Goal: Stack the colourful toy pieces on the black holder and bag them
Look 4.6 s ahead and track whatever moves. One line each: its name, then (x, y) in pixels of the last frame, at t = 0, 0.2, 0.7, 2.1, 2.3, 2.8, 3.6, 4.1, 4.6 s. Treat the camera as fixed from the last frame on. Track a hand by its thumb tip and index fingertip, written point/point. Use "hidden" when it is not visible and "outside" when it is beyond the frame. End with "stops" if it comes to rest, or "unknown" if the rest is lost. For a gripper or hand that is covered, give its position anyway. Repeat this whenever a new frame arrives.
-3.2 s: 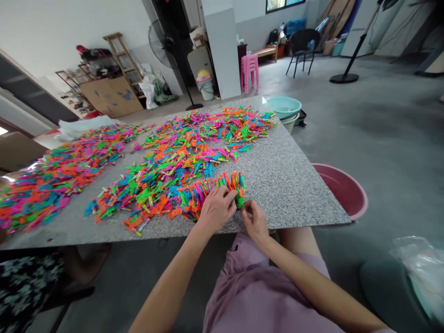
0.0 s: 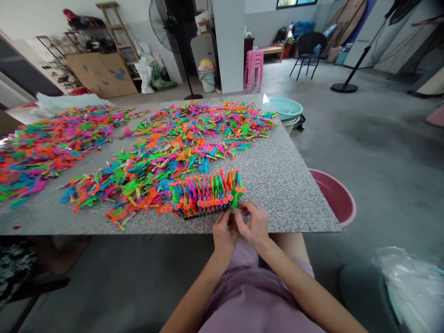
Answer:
green toy piece: (236, 199) (237, 196) (239, 196) (243, 197) (244, 197) (245, 195) (244, 208) (250, 202) (242, 190)
left hand: (238, 217)/(235, 210) (235, 218)/(233, 207) (238, 215)/(236, 209) (242, 215)/(238, 208) (242, 215)/(238, 208) (242, 215)/(239, 208) (237, 218)/(237, 213) (238, 195)/(242, 187) (235, 195)/(244, 186)
right hand: (238, 210)/(237, 206) (234, 206)/(237, 208) (237, 204)/(239, 211) (242, 206)/(246, 216) (241, 206)/(244, 211) (240, 204)/(241, 211) (248, 213)/(246, 219) (251, 207)/(250, 209) (241, 199)/(238, 200)

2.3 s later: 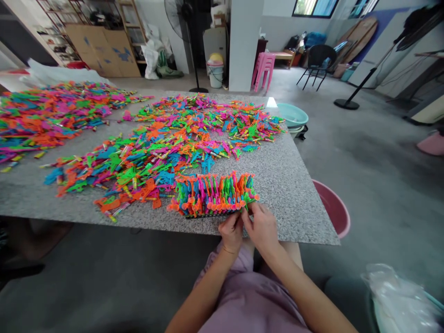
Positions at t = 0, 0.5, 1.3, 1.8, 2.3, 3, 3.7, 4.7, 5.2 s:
black holder filled with colourful toys: (215, 195) (215, 195) (213, 192) (212, 190) (212, 188) (211, 187) (211, 185) (237, 199) (286, 193)
green toy piece: (248, 200) (250, 198) (247, 212) (255, 206) (246, 193) (247, 188) (244, 186) hidden hidden
left hand: (242, 218)/(239, 211) (243, 218)/(239, 210) (239, 221)/(239, 216) (244, 198)/(248, 190) (241, 198)/(251, 189) (242, 195)/(249, 185) (240, 190)/(242, 186) unknown
right hand: (245, 209)/(247, 215) (244, 207)/(243, 214) (252, 217)/(248, 223) (255, 212)/(254, 213) (245, 202)/(241, 202) (246, 198)/(239, 196) (251, 191)/(245, 186) (283, 212)/(267, 198) (395, 297)/(393, 297)

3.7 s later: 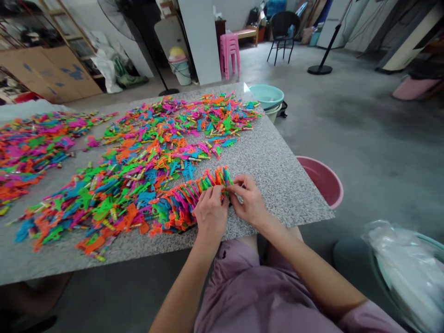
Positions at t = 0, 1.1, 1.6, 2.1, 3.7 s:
black holder filled with colourful toys: (191, 199) (220, 207) (270, 186) stops
clear plastic bag: hidden hidden outside outside (386, 210)
right hand: (234, 193)/(227, 189) (272, 205)/(254, 194) (394, 254)/(392, 254) (437, 258)/outside outside

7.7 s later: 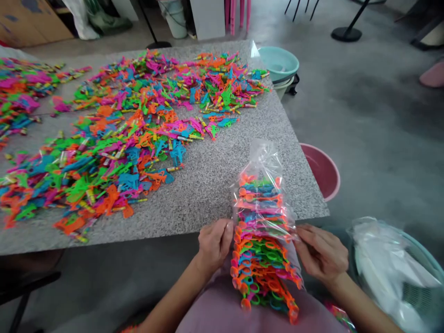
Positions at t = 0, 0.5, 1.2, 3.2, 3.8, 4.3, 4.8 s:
black holder filled with colourful toys: (264, 245) (264, 245) (215, 276) hidden hidden hidden hidden
clear plastic bag: (264, 196) (262, 228) outside hidden hidden hidden hidden
pink plastic basin: (320, 172) (320, 172) (320, 172) (310, 171) (326, 195) stops
black slotted holder: hidden hidden hidden hidden hidden (304, 195) (333, 194)
left hand: (230, 225)/(233, 230) (233, 295)/(222, 284) unknown
right hand: (297, 238)/(290, 234) (312, 301)/(300, 300) unknown

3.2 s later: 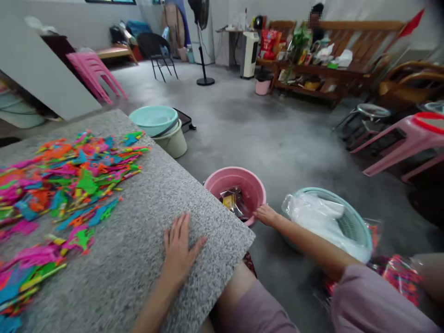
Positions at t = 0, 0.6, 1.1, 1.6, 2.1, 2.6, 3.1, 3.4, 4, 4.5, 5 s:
pink plastic basin: (234, 195) (267, 208) stops
black slotted holder: hidden hidden (248, 215) (257, 208) outside outside (149, 312) (150, 309) (161, 294) (163, 291) (154, 306)
pink and green toy pieces: hidden hidden hidden hidden hidden (58, 265) (103, 281) (103, 301) outside (125, 332) outside
left hand: (199, 236)/(187, 217) (202, 231)/(194, 214) (203, 232)/(195, 215) (205, 231)/(195, 214) outside/(150, 309) outside/(155, 315) outside/(166, 316) outside/(167, 307) (191, 328)/(189, 306) (194, 328)/(190, 299) outside/(176, 312)

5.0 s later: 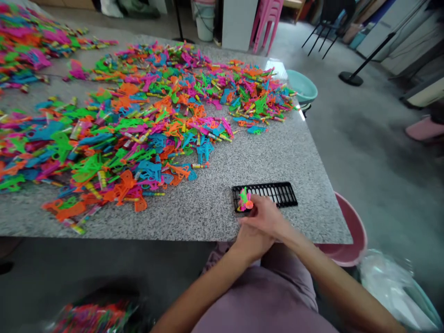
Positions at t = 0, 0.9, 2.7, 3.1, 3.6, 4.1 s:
black slotted holder: (264, 196) (272, 195) (276, 194) (279, 194) (279, 191) (280, 198)
pink and green toy pieces: (244, 200) (238, 186) (244, 202) (248, 200) (255, 202) (247, 206)
blue and green toy pieces: hidden hidden hidden (249, 185) (255, 178) (247, 182)
pink toy piece: hidden hidden hidden hidden (227, 118) (276, 144)
left hand: (275, 229)/(278, 212) (243, 195)/(243, 193) (250, 208)/(249, 209) (243, 194)/(247, 186) (255, 191)/(264, 187) (249, 198)/(256, 189)
right hand: (242, 215)/(240, 200) (263, 198)/(259, 181) unknown

